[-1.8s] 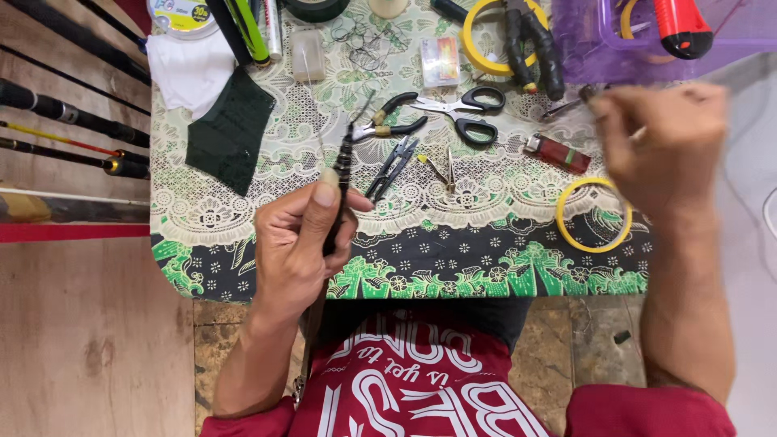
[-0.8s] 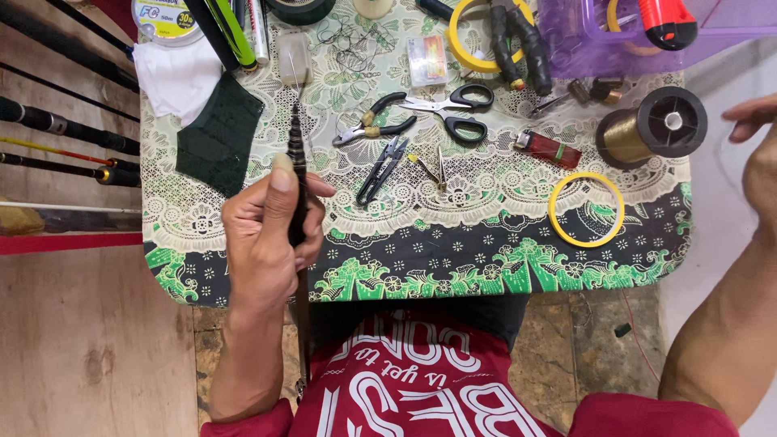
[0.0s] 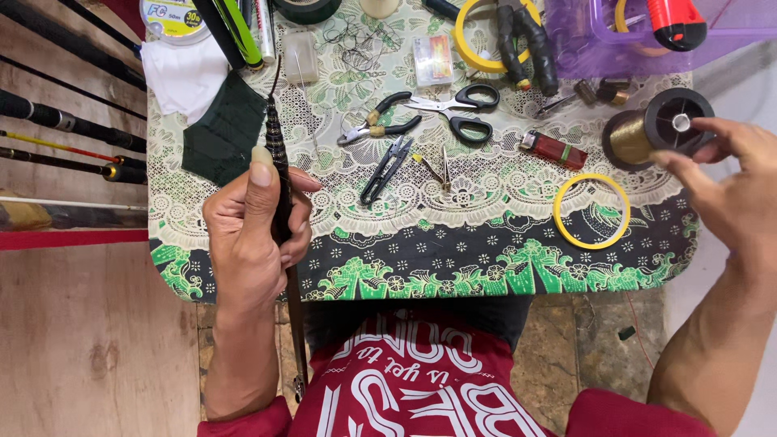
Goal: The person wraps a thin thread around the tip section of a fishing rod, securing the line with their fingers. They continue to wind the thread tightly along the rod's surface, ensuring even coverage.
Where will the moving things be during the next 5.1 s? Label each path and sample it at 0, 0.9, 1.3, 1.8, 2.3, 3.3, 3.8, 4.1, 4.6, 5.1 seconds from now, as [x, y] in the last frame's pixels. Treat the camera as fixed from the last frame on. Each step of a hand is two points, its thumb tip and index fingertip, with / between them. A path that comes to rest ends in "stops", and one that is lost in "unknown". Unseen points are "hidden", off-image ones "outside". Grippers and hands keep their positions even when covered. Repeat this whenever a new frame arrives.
black telescopic fishing rod: [284, 231] [395, 231] [386, 209] [386, 187] [383, 174] [376, 167] [366, 157] stops
thin wrapping thread: hidden hidden [442, 185] [439, 163] [446, 146] [478, 135] [480, 138] [484, 146] hidden hidden
left hand: [262, 166]/[315, 191] [413, 183]/[440, 209] [403, 159]/[431, 189] [406, 138]/[431, 166] [400, 126]/[427, 159] [394, 102]/[426, 145] [382, 98]/[413, 136] stops
right hand: [657, 156]/[693, 125] [498, 201]/[442, 146] [464, 180]/[455, 183] [458, 177]/[457, 162] [467, 149]/[465, 143] [513, 130]/[513, 132] [530, 136]/[532, 139] [536, 145]/[540, 149] [522, 149]/[548, 166] [538, 125]/[568, 157]

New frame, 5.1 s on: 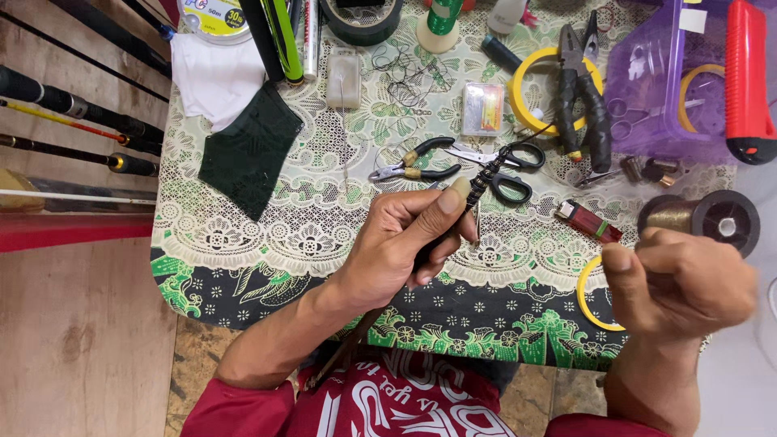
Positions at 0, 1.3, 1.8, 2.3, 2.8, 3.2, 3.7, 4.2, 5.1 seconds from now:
black telescopic fishing rod: [422, 255] [417, 255] [419, 252] [427, 246] [430, 255] [437, 253] stops
left hand: [456, 198]/[475, 239] [442, 194]/[473, 241] [471, 241]/[436, 211] [470, 236]/[440, 220] [467, 232]/[475, 233] [481, 248]/[456, 228] [481, 241]/[469, 242] [482, 243]/[467, 238] [484, 249]/[460, 229]
right hand: [612, 242]/[634, 277] [585, 258]/[596, 268] [589, 256]/[594, 254] [585, 255]/[589, 248] [582, 253]/[583, 245] [583, 257]/[583, 247] [588, 255]/[582, 248] [590, 251]/[599, 243] [592, 269]/[606, 265]

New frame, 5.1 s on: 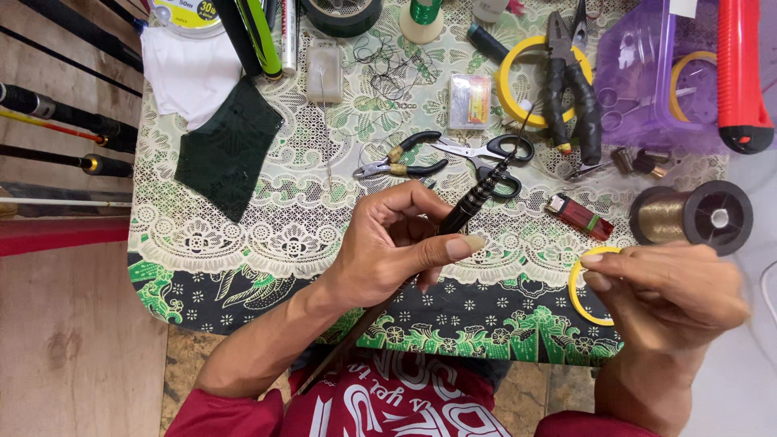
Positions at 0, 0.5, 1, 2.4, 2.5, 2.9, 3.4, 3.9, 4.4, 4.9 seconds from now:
black telescopic fishing rod: [421, 259] [428, 264] [431, 265] [433, 264] [433, 264] [431, 266] [433, 275] [429, 267] [444, 270] [441, 270]
thin wrapping thread: [537, 246] [537, 246] [537, 248] [528, 247] [527, 246] [527, 247] [524, 251] [519, 259] [533, 250] [535, 261]
left hand: [467, 250]/[442, 229] [458, 243]/[468, 242] [471, 260]/[457, 245] [466, 245]/[462, 245] [464, 244]/[466, 247] [469, 260]/[468, 235] [470, 260]/[458, 253] [468, 251]/[453, 238] [469, 251]/[470, 250] [477, 253]/[463, 238]
right hand: [581, 267]/[596, 263] [586, 261]/[596, 255] [580, 260]/[587, 252] [573, 258]/[572, 248] [572, 258]/[571, 247] [569, 257]/[570, 249] [570, 263]/[568, 255] [564, 281]/[563, 278] [575, 265]/[574, 259] [589, 281]/[586, 275]

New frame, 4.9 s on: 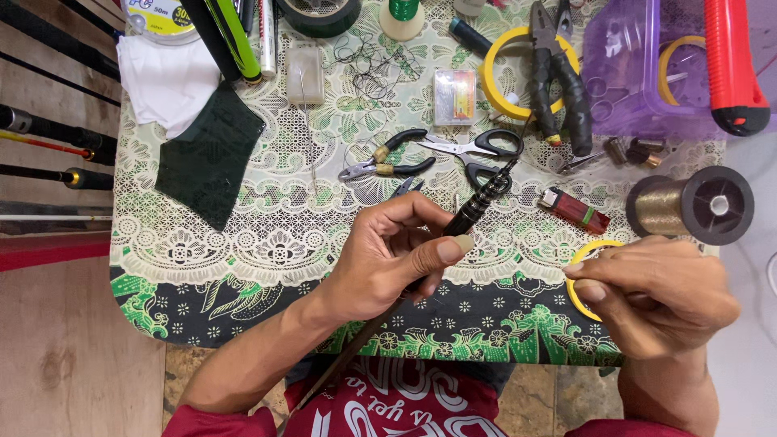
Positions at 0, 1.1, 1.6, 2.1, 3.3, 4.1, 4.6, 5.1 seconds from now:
black telescopic fishing rod: [422, 269] [425, 268] [440, 266] [437, 266] [445, 269] [443, 268] [440, 267] [437, 267]
left hand: [459, 250]/[445, 235] [456, 249]/[456, 239] [457, 245]/[473, 267] [474, 271]/[457, 245] [470, 262]/[468, 257] [487, 273]/[471, 243] [483, 259]/[467, 222] [479, 261]/[459, 216]
right hand: [581, 275]/[578, 269] [571, 272]/[570, 272] [571, 262]/[572, 258] [568, 264]/[569, 265] [562, 262]/[564, 263] [557, 260]/[559, 255] [570, 280]/[570, 273] [559, 268]/[560, 264]

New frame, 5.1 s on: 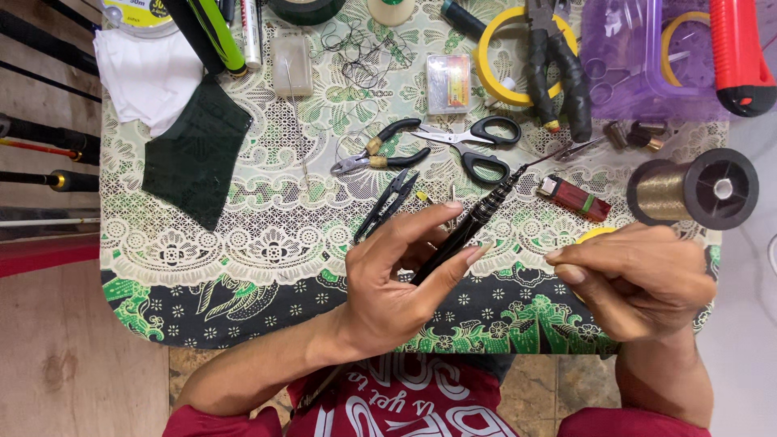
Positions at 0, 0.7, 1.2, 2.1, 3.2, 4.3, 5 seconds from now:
black telescopic fishing rod: [431, 265] [436, 267] [442, 266] [440, 269] [439, 273] [449, 275] [448, 276]
left hand: [475, 256]/[453, 211] [477, 254]/[465, 223] [482, 259]/[474, 220] [470, 263]/[475, 218] [474, 267]/[467, 244] [478, 263]/[491, 252] [488, 275]/[481, 252]
right hand: [558, 261]/[560, 256] [558, 255]/[560, 250] [556, 259]/[556, 244] [575, 257]/[587, 276] [557, 250]/[563, 238] [552, 256]/[560, 247] [547, 255]/[554, 249]

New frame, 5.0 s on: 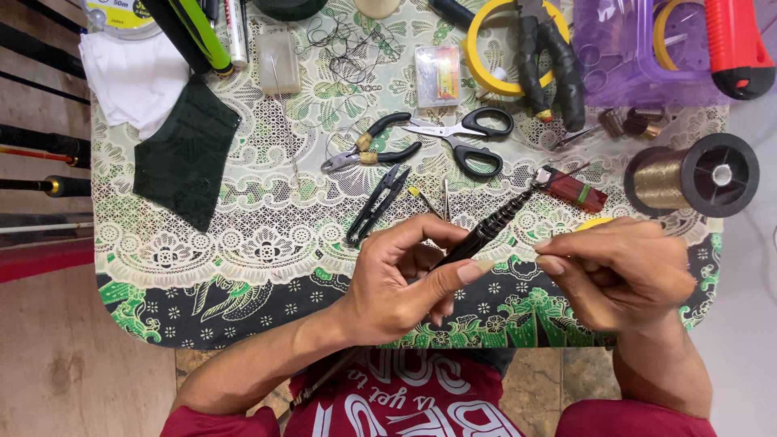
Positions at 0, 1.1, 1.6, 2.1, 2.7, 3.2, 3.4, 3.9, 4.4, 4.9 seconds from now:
black telescopic fishing rod: [435, 273] [432, 286] [420, 300] [416, 323] [425, 316] [427, 310] [421, 311] [400, 290] [400, 301] [389, 298]
left hand: [475, 271]/[469, 248] [472, 262]/[469, 233] [469, 265]/[462, 236] [471, 279]/[468, 247] [477, 282]/[473, 253] [478, 273]/[480, 244] [473, 268]/[476, 240] [450, 248]/[439, 211] [457, 259]/[446, 221] [443, 251]/[430, 215]
right hand: [536, 249]/[544, 242] [529, 258]/[533, 242] [682, 316]/[667, 213] [571, 275]/[588, 267] [657, 155]/[668, 150] outside unknown

